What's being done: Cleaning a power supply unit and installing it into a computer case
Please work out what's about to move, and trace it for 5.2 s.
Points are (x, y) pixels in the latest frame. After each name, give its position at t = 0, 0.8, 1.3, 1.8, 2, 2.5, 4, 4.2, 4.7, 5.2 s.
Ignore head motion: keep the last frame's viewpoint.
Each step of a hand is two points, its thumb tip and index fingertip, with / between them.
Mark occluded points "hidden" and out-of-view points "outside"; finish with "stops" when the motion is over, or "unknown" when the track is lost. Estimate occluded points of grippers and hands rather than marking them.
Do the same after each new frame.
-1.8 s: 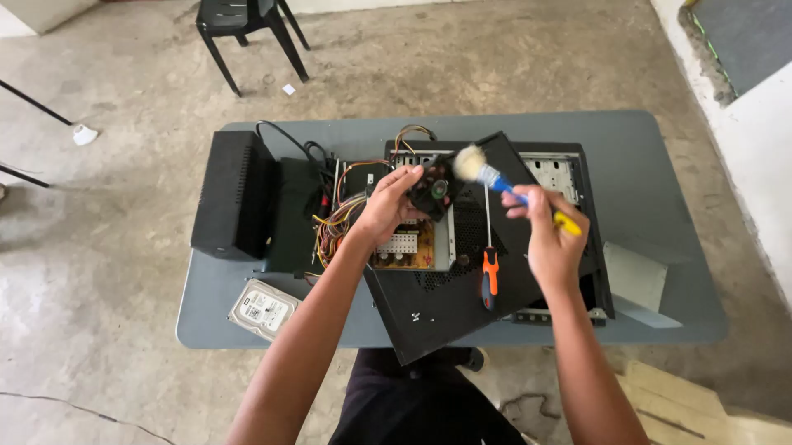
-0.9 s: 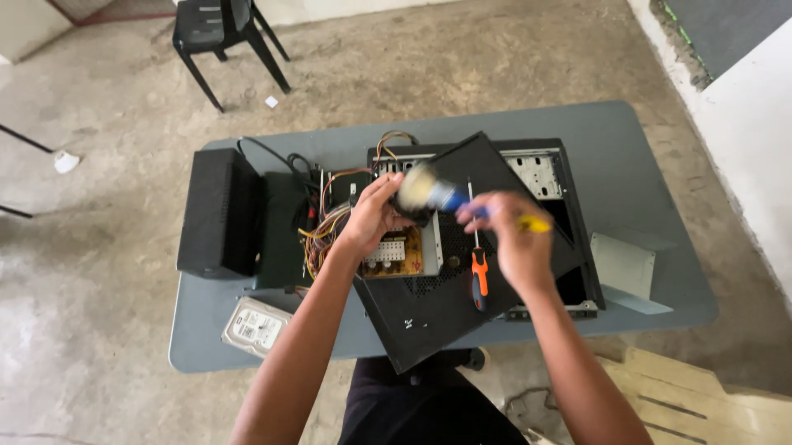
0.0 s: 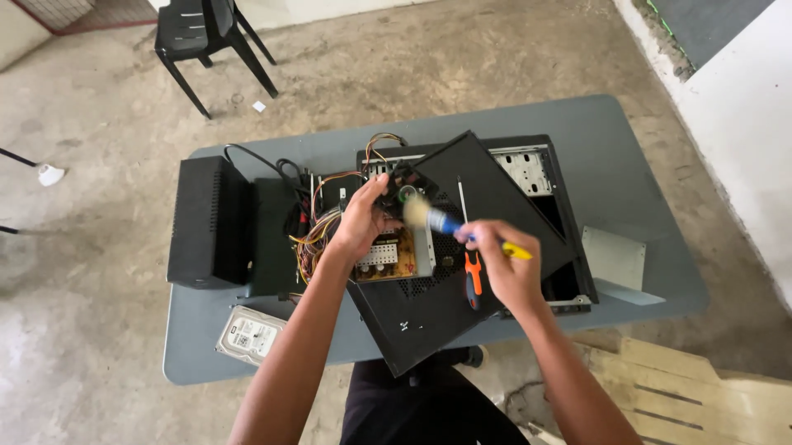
paintbrush with blue and yellow handle: (465, 231) (467, 231) (502, 220) (489, 224) (495, 245) (481, 237) (423, 280) (415, 286) (399, 273) (372, 301)
small black cooling fan: (403, 193) (405, 191) (403, 201) (388, 194) (389, 195) (394, 193) (384, 190) (379, 184) stops
left hand: (383, 178)/(389, 183) (384, 176)/(386, 190) (395, 192)/(387, 194) (375, 185)/(367, 194) (375, 188)/(369, 196) (382, 185)/(374, 189) (379, 188)/(366, 193) stops
right hand: (478, 226)/(461, 233) (478, 241)/(467, 230) (525, 215)/(501, 214) (501, 219)/(483, 219) (511, 225)/(489, 236) (488, 228)/(473, 232) (416, 284)/(419, 271) (413, 294)/(402, 276) (406, 276)/(393, 269) (367, 311)/(358, 297)

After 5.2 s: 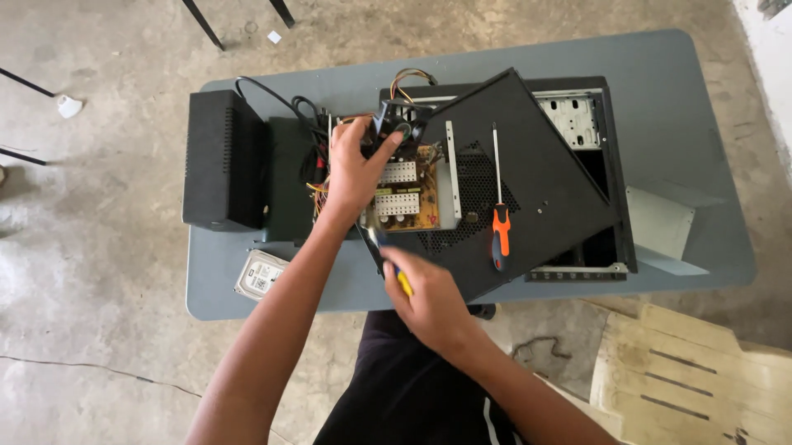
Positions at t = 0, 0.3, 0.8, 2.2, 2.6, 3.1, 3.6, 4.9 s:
paintbrush with blue and yellow handle: (389, 257) (393, 260) (405, 263) (431, 287) (430, 302) (423, 300) (419, 239) (566, 180)
left hand: (401, 136)/(380, 134) (403, 134)/(383, 137) (406, 141)/(383, 138) (406, 141)/(382, 141) (407, 143)/(382, 137) (400, 151)/(381, 144) (402, 145)/(377, 135) (412, 148)/(380, 145)
right hand: (383, 267)/(374, 252) (390, 270)/(383, 255) (409, 285)/(400, 266) (439, 301)/(424, 288) (437, 307)/(425, 294) (437, 305)/(424, 294) (423, 261)/(413, 232) (556, 219)/(562, 192)

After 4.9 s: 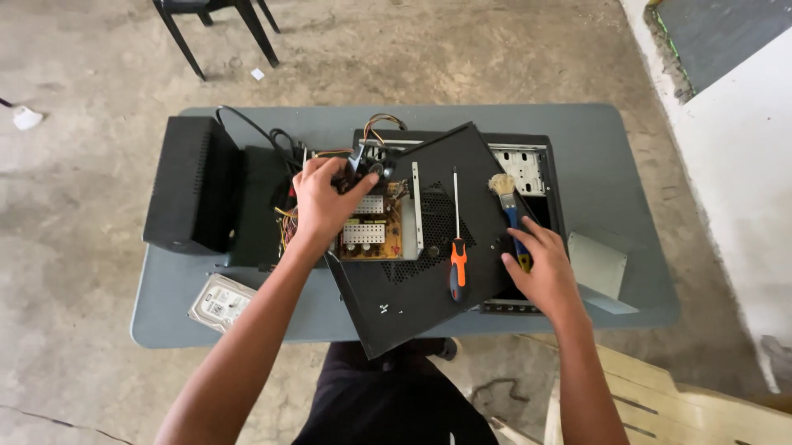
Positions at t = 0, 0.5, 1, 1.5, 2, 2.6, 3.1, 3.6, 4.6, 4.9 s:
small black cooling fan: (371, 167) (379, 202) (388, 219) (390, 224) (405, 223) (405, 222) (393, 224) (389, 236) (399, 246) (399, 246)
left hand: (378, 180)/(349, 175) (385, 217)/(366, 200) (395, 227)/(370, 194) (399, 238)/(377, 204) (416, 239)/(401, 199) (408, 228)/(403, 202) (408, 230)/(401, 199) (389, 236)/(396, 204) (413, 261)/(414, 222) (415, 262)/(417, 223)
right hand: (504, 253)/(509, 230) (461, 251)/(462, 232) (413, 256)/(426, 212) (413, 249)/(419, 216) (420, 253)/(423, 220) (421, 258)/(424, 231) (413, 269)/(407, 244) (400, 256)/(436, 196) (460, 244)/(472, 235) (504, 247)/(505, 240)

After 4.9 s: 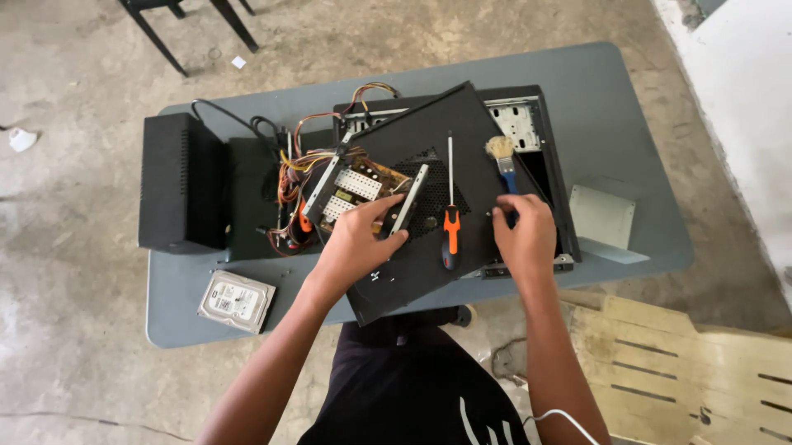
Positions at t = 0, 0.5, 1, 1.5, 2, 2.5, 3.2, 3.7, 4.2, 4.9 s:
orange and black screwdriver: (452, 210) (452, 210) (452, 210) (452, 210) (452, 210) (460, 206) (471, 259) (452, 263) (484, 256) (444, 289)
left hand: (405, 237)/(403, 196) (408, 228)/(399, 203) (440, 295)/(438, 277) (371, 281)/(371, 271) (379, 285)/(378, 283) (382, 288)/(377, 283) (377, 279)/(376, 266) (377, 277)/(379, 273) (371, 278)/(370, 270) (350, 267)/(353, 267)
right hand: (499, 210)/(499, 203) (495, 209)/(502, 209) (438, 289)/(427, 290) (486, 226)/(490, 227) (481, 239)/(485, 231) (441, 235)/(459, 210) (505, 294)/(484, 275) (485, 295)/(467, 279) (492, 283)/(487, 292) (466, 322)/(461, 302)

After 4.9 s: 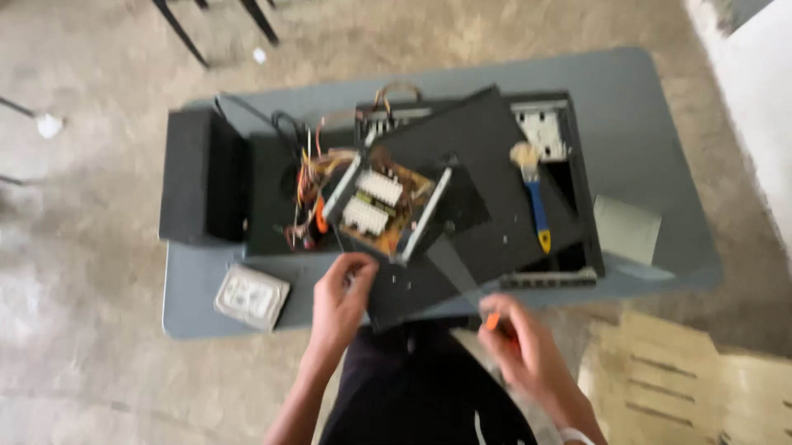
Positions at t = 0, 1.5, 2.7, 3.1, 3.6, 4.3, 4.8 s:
orange and black screwdriver: (480, 305) (491, 333) (477, 336) (481, 320) (493, 308) stops
small screw: hidden (419, 283) (414, 284) (420, 261) (428, 251) (421, 256) (430, 253)
left hand: (369, 270)/(373, 270) (415, 276)/(417, 285) (414, 272)/(414, 276) (413, 253)/(429, 259) (411, 240)/(404, 229) (407, 234)/(408, 227) (420, 256)/(411, 224)
right hand: (485, 333)/(481, 312) (502, 359)/(494, 330) (491, 355)/(470, 344) (492, 339)/(479, 321) (508, 332)/(498, 314) (505, 330)/(499, 312) (511, 332)/(505, 313)

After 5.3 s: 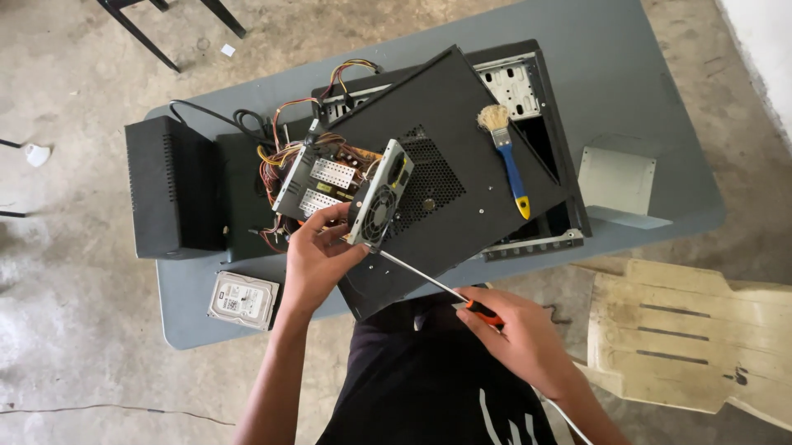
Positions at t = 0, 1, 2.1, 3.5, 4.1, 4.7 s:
orange and black screwdriver: (450, 292) (464, 284) (469, 283) (472, 285) (472, 279) (473, 286)
left hand: (366, 246)/(355, 211) (379, 248)/(371, 212) (378, 251)/(367, 211) (369, 240)/(369, 215) stops
right hand: (464, 315)/(457, 291) (474, 306)/(468, 283) (480, 312)/(487, 289) (485, 319)/(493, 295) (490, 305)/(493, 279) (493, 302)/(493, 317)

